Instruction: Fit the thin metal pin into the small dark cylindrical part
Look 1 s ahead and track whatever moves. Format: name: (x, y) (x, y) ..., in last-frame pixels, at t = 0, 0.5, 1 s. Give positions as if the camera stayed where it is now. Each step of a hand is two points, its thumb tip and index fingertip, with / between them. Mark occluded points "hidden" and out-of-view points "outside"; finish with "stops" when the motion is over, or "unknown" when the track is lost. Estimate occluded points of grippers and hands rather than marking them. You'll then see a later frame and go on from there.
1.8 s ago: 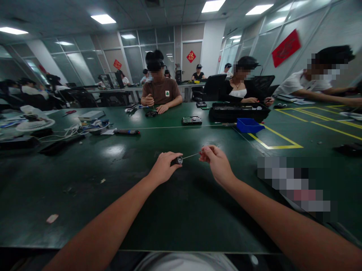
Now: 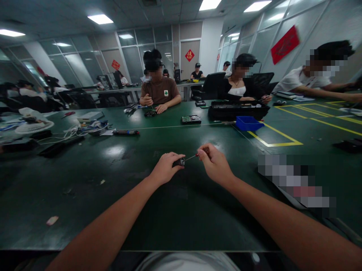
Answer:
small dark cylindrical part: (179, 162) (178, 159) (168, 150)
left hand: (183, 167)/(186, 156) (181, 164)/(183, 155) (176, 148)/(175, 150)
right hand: (199, 150)/(197, 153) (202, 147)/(201, 151) (205, 146)/(203, 147)

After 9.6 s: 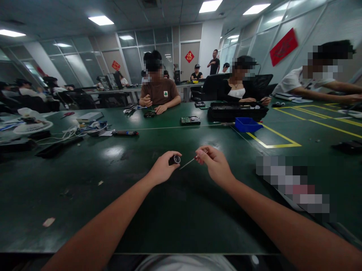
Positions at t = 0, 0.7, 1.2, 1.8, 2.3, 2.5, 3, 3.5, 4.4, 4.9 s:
right hand: (197, 150)/(195, 155) (193, 153)/(195, 157) (194, 153)/(191, 158) (197, 149)/(195, 151) (201, 146)/(198, 150) (199, 149)/(196, 151) (192, 154)/(200, 162) (198, 151)/(192, 154) (196, 152)/(192, 151) (202, 145)/(200, 149)

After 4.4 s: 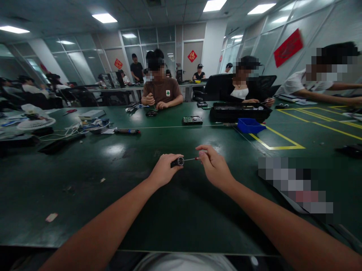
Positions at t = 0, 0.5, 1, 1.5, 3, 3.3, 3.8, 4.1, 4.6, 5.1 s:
right hand: (200, 152)/(195, 151) (205, 145)/(203, 149) (202, 151)/(200, 152) (200, 153)/(198, 152) (197, 155)/(194, 151) (198, 152)/(197, 151) (203, 147)/(201, 151) (204, 148)/(201, 150) (196, 152)/(200, 159) (198, 151)/(194, 159)

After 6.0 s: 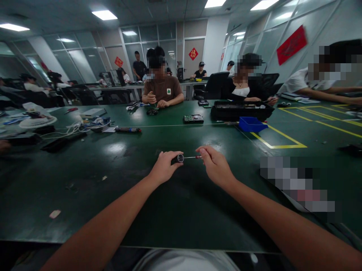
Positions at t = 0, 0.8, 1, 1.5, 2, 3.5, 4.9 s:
right hand: (201, 149)/(196, 152) (205, 144)/(202, 148) (207, 143)/(204, 148) (204, 146)/(201, 148) (202, 145)/(202, 152) (205, 143)/(203, 149) (199, 150)/(199, 154)

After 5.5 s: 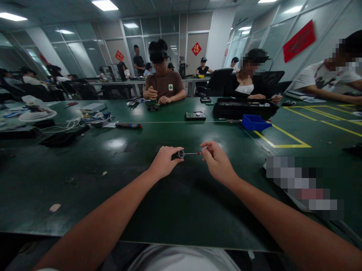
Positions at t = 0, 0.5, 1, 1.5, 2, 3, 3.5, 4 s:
right hand: (203, 149)/(199, 147) (205, 143)/(204, 146) (205, 143)/(203, 146) (201, 146)/(200, 150) (203, 146)/(203, 145) (202, 144)/(202, 150) (197, 151)/(199, 153) (195, 154)/(197, 156)

